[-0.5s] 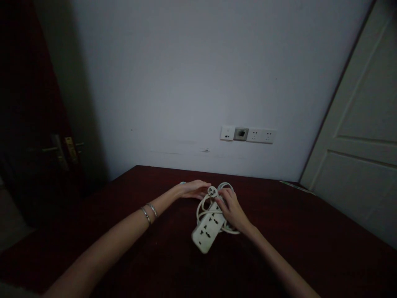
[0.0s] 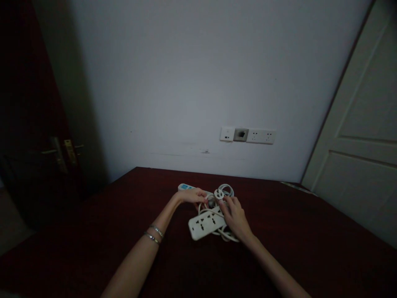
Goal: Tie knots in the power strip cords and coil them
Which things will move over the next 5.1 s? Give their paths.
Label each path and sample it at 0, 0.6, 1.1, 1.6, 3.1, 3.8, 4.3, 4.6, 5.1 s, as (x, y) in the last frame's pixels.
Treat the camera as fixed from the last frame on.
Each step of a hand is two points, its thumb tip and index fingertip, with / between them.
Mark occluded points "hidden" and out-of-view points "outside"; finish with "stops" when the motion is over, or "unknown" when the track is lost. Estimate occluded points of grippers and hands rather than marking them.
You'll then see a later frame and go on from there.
cream power strip with cord: (212, 222) (215, 218) (214, 217) (215, 217) (220, 216) (221, 217) (222, 216) (225, 216) (225, 216)
left hand: (209, 205)/(208, 205) (213, 199)/(215, 201) (212, 200)/(214, 201) (211, 199)/(213, 199) (216, 198)/(219, 195) (219, 205)/(223, 200) (215, 209)/(220, 206) stops
right hand: (221, 203)/(220, 200) (221, 206)/(217, 207) (222, 206)/(219, 203) (221, 205)/(219, 204) (225, 204)/(222, 206) (225, 203)/(227, 206) (226, 203)/(225, 205) (230, 199)/(229, 201) (218, 201)/(221, 206)

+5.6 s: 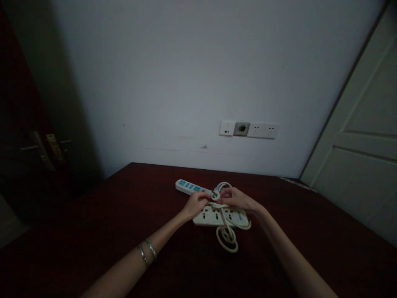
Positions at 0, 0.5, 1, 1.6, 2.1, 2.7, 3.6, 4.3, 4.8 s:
cream power strip with cord: (221, 216) (218, 205) (217, 190) (217, 189) (211, 181) (207, 181) (199, 171) (172, 172) (172, 175)
left hand: (205, 201)/(212, 201) (212, 206)/(209, 200) (212, 196)/(209, 183) (209, 191)/(205, 179) (201, 179)/(199, 179) (184, 176)/(189, 177) (180, 168)/(184, 171) (162, 174)/(163, 175) (163, 176)/(165, 181)
right hand: (218, 202)/(220, 201) (220, 187)/(221, 185) (226, 166)/(231, 164) (227, 172)/(224, 174) (229, 169)/(227, 175) (227, 174)/(225, 179) (238, 172)/(233, 176) (253, 187)/(251, 190) (252, 189)/(250, 190)

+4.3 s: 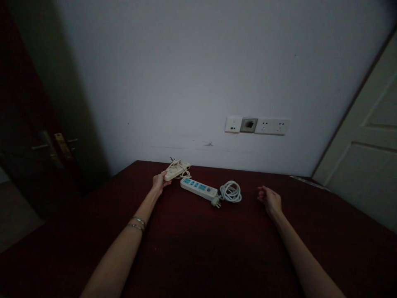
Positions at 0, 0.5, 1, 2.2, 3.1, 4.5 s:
white power strip with blue sockets and grey cord: (200, 189) (200, 189) (200, 189) (204, 191) (209, 197) (206, 191)
left hand: (167, 172)/(168, 173) (168, 175)/(170, 179) (168, 174)/(165, 177) (202, 200)/(208, 185) (210, 207)/(213, 192) (208, 198)/(217, 187)
right hand: (262, 186)/(259, 189) (260, 188)/(258, 189) (260, 189)/(258, 190) (243, 186)/(241, 186) (241, 190)/(239, 184) (238, 181)/(232, 178)

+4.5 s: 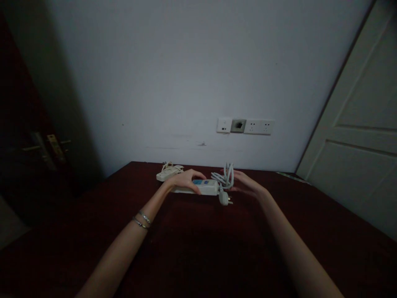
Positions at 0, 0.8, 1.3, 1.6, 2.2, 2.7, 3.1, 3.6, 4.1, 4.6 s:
white power strip with blue sockets and grey cord: (198, 186) (196, 180) (197, 184) (197, 185) (199, 195) (189, 193) (186, 197) (184, 198) (187, 201) (187, 201)
left hand: (200, 192)/(208, 182) (201, 188)/(203, 176) (201, 193)/(204, 180) (200, 192)/(205, 181) (197, 203)/(208, 193) (187, 200)/(194, 189) (184, 204)/(192, 196) (201, 192)/(204, 179) (215, 179)/(216, 182) (213, 190)/(214, 179)
right hand: (226, 175)/(221, 173) (227, 190)/(214, 178) (229, 192)/(216, 189) (228, 190)/(216, 189) (248, 160)/(251, 162) (249, 151)/(254, 155) (234, 154)/(237, 157) (227, 158)/(231, 162) (221, 163)/(224, 162) (221, 165)/(223, 162)

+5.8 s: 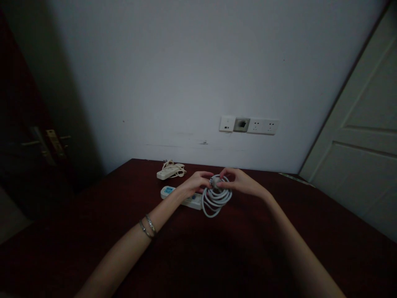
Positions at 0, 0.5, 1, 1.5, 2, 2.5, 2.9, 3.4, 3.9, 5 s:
white power strip with blue sockets and grey cord: (187, 200) (185, 199) (180, 198) (179, 198) (177, 198) (181, 199) stops
left hand: (211, 188)/(215, 176) (212, 187)/(212, 172) (212, 187)/(213, 172) (207, 180)/(209, 172) (201, 175)/(201, 174) (199, 173)/(201, 173) (198, 171)/(203, 172) unknown
right hand: (218, 184)/(219, 180) (219, 184)/(221, 183) (221, 189)/(216, 173) (224, 180)/(222, 180) (223, 184)/(219, 176) (221, 193)/(213, 189) (218, 193)/(213, 194) (217, 197)/(213, 196) (221, 194)/(222, 195) (261, 150)/(261, 153)

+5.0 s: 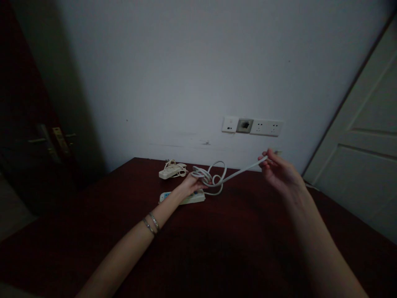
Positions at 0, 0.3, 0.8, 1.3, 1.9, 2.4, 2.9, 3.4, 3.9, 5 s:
left hand: (205, 176)/(205, 176) (206, 181)/(206, 173) (214, 188)/(217, 185) (221, 195)/(219, 203) (223, 205)/(226, 201) (220, 183)/(220, 184) (214, 174)/(213, 175) (220, 187)/(218, 179) (213, 179)/(214, 181) (207, 179)/(210, 174)
right hand: (265, 151)/(265, 154) (281, 151)/(281, 150) (287, 154)/(288, 150) unknown

